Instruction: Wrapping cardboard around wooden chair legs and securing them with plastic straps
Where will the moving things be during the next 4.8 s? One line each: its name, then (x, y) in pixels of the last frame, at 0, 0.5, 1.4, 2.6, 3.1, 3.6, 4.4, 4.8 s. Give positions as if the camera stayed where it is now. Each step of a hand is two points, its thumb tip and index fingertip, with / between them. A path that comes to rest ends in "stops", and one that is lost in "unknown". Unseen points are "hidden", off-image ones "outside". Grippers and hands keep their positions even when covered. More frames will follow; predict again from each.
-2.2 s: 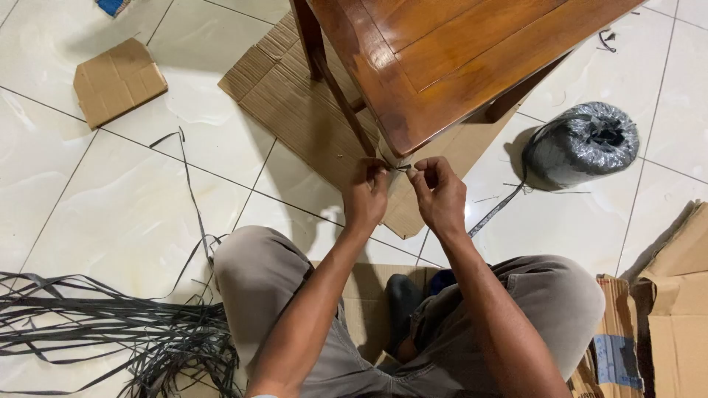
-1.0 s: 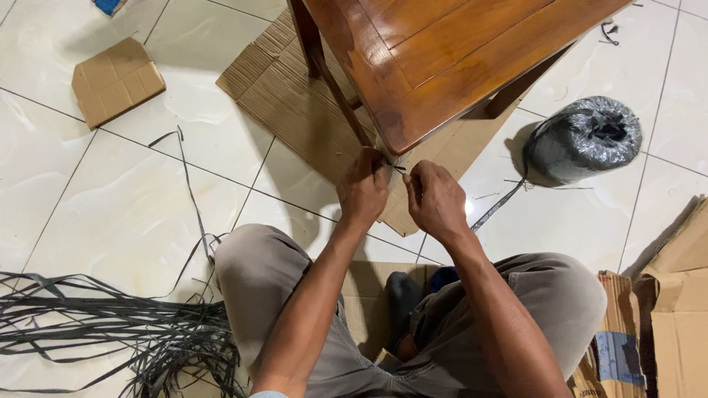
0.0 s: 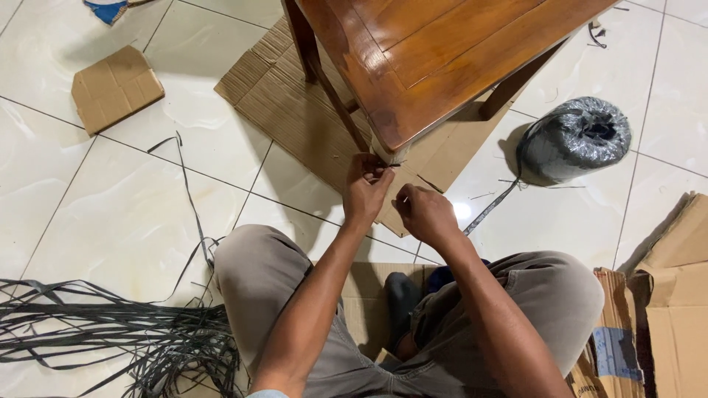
short black plastic strap: (388, 166) (413, 156) stops
short black plastic strap: hidden hidden hidden hidden hidden hidden (211, 295) (209, 267)
left hand: (395, 171)/(380, 167) (384, 187)/(376, 184) (318, 237)/(318, 236) (276, 279)/(266, 281) (272, 281)/(269, 283) (274, 268)/(267, 265) (227, 294)/(227, 291) (212, 269)/(207, 271)
right hand: (403, 208)/(402, 204) (399, 213)/(399, 210) (338, 241)/(339, 236) (327, 266)/(329, 260) (324, 267)/(326, 262) (315, 271)/(318, 265) stops

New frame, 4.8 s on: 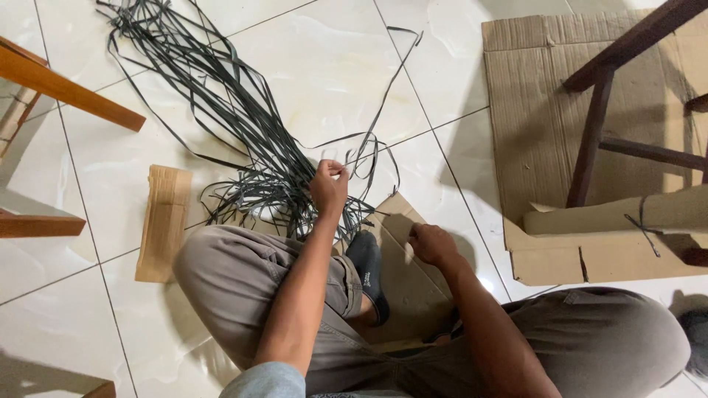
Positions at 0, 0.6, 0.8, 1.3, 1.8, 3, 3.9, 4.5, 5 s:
short black plastic strap: (344, 167) (430, 183) (457, 194) (521, 229) (551, 252) (540, 234) (531, 234) (540, 227) (541, 229)
left hand: (345, 170)/(340, 169) (435, 185)/(427, 180) (462, 195)/(455, 192) (519, 202)/(512, 202) (549, 252)/(545, 245) (557, 227)/(535, 230) (544, 225)/(557, 222) (549, 209)/(550, 208) (512, 213)/(507, 210)
right hand: (411, 240)/(414, 239) (451, 198)/(441, 197) (472, 208)/(464, 215) (531, 254)/(522, 255) (557, 262)/(544, 264) (540, 235)/(563, 232) (532, 237)/(557, 230) (543, 245)/(569, 238) (565, 249)/(564, 252)

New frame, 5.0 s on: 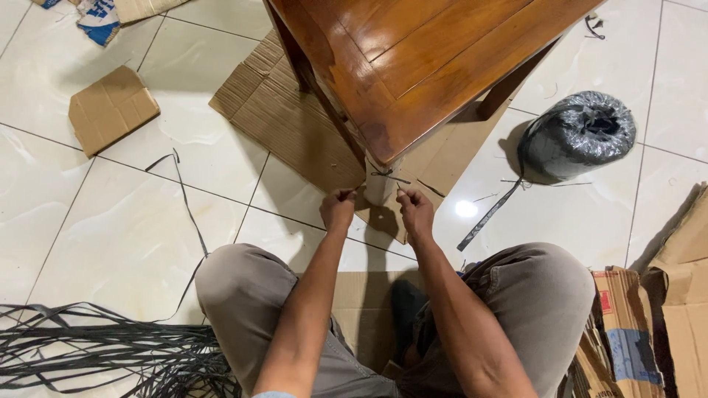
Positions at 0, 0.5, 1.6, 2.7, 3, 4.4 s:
short black plastic strap: (377, 189) (381, 201) stops
left hand: (355, 193)/(351, 193) (375, 205)/(375, 202) (382, 215)/(382, 211) (374, 209)/(375, 208) (376, 202)/(373, 204) (376, 209)/(375, 202)
right hand: (398, 193)/(400, 195) (389, 200)/(388, 202) (388, 207)/(387, 204) (387, 212)/(382, 205) stops

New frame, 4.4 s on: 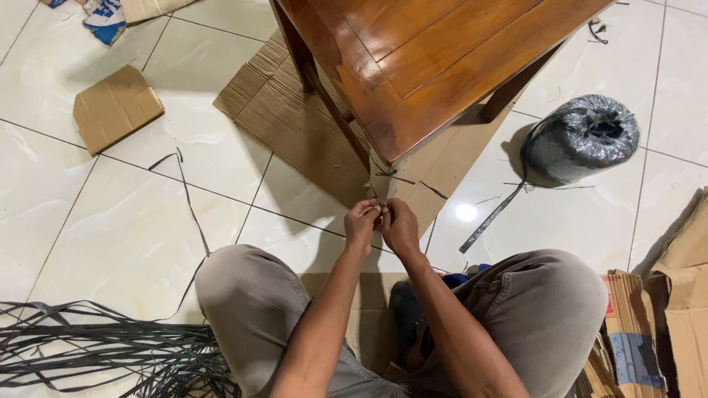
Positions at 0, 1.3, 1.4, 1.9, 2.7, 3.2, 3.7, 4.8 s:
left hand: (378, 208)/(377, 201) (366, 195)/(366, 194) (366, 191)/(366, 192) (362, 198)/(359, 191) (363, 196)/(357, 192) (367, 203)/(364, 202) (387, 208)/(386, 208) (384, 217)/(387, 208)

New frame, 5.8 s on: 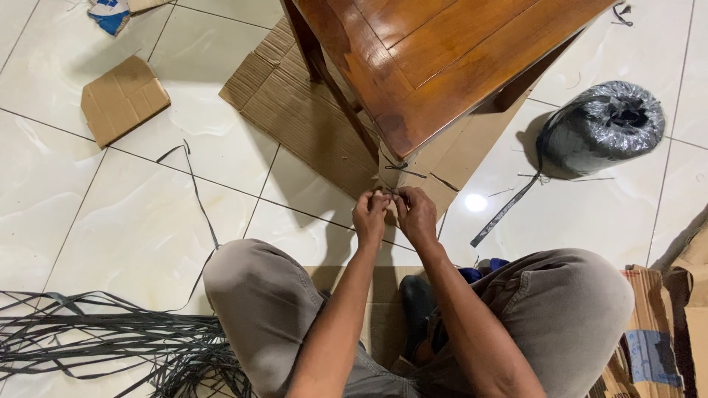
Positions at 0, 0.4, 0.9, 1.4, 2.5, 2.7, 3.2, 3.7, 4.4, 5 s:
left hand: (380, 196)/(383, 194) (386, 195)/(386, 198) (388, 195)/(386, 197) (385, 195)/(383, 197) (384, 196)/(382, 198) (379, 194)/(379, 202) (377, 192)/(378, 195) (389, 197)/(388, 196) (388, 198)/(387, 196) (376, 215)/(375, 210)
right hand: (396, 198)/(396, 196) (392, 199)/(392, 196) (393, 199)/(392, 195) (393, 203)/(391, 198) (395, 202)/(393, 199) (398, 201)/(397, 197) (395, 205)/(394, 207) (390, 209)/(391, 213) (388, 212)/(391, 219) (382, 228)/(386, 233)

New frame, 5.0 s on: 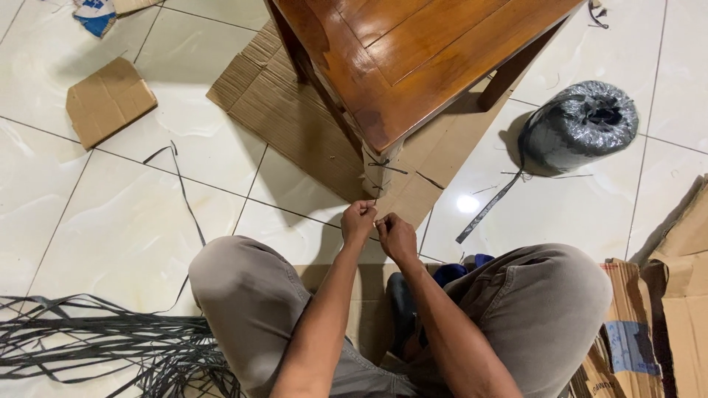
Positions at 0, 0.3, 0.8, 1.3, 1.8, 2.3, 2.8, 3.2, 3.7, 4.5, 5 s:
short black plastic strap: hidden hidden hidden hidden hidden hidden (241, 332) (240, 328) (264, 284) (363, 240) (405, 210)
left hand: (373, 210)/(372, 206) (361, 219)/(361, 214) (333, 240)/(334, 235) (299, 276)/(299, 273) (296, 284)/(294, 281) (286, 297)/(284, 292) (253, 322)/(240, 325) (242, 323)/(236, 317) (265, 293)/(252, 289) (365, 253)/(363, 247) (384, 255)/(386, 249)
right hand: (379, 223)/(383, 228) (371, 229)/(374, 233) (347, 248)/(348, 249) (315, 278)/(317, 273) (310, 292)/(310, 284) (303, 298)/(301, 288) (295, 311)/(293, 303) (293, 310)/(291, 304) (271, 274)/(271, 277) (363, 218)/(368, 223) (418, 212)/(421, 219)

